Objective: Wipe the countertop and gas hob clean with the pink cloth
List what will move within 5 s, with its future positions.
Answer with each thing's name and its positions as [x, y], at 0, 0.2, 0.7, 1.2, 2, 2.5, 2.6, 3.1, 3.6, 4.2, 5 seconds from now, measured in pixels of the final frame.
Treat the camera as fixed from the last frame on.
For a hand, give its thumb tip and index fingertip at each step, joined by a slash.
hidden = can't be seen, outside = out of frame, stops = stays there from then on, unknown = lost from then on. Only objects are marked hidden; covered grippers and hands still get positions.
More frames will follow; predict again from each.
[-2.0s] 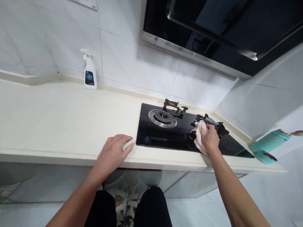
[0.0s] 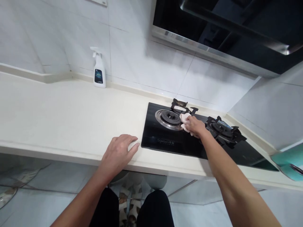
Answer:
pink cloth: [187, 123] [183, 125] [152, 131] [198, 147] [207, 137] [211, 133] [209, 132] [186, 128] [163, 126] [156, 146] [185, 144]
left hand: [137, 143]/[138, 141] [137, 144]/[138, 141] [137, 144]/[137, 142] [137, 146]/[138, 142] [138, 144]/[137, 140] [138, 143]/[137, 140] [138, 143]/[137, 140] [137, 144]/[137, 141] [137, 145]/[138, 143] [134, 140]/[133, 130] [138, 145]/[137, 138]
right hand: [186, 124]/[187, 121] [178, 129]/[179, 124] [144, 140]/[144, 129] [205, 157]/[198, 149] unknown

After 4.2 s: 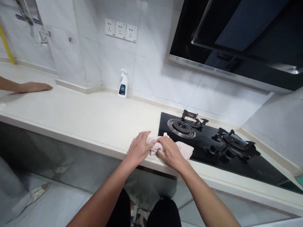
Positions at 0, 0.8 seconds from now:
pink cloth: [169, 148] [196, 150]
left hand: [153, 140]/[151, 133] [156, 145]/[153, 140]
right hand: [161, 150]/[156, 146] [202, 137]/[200, 134]

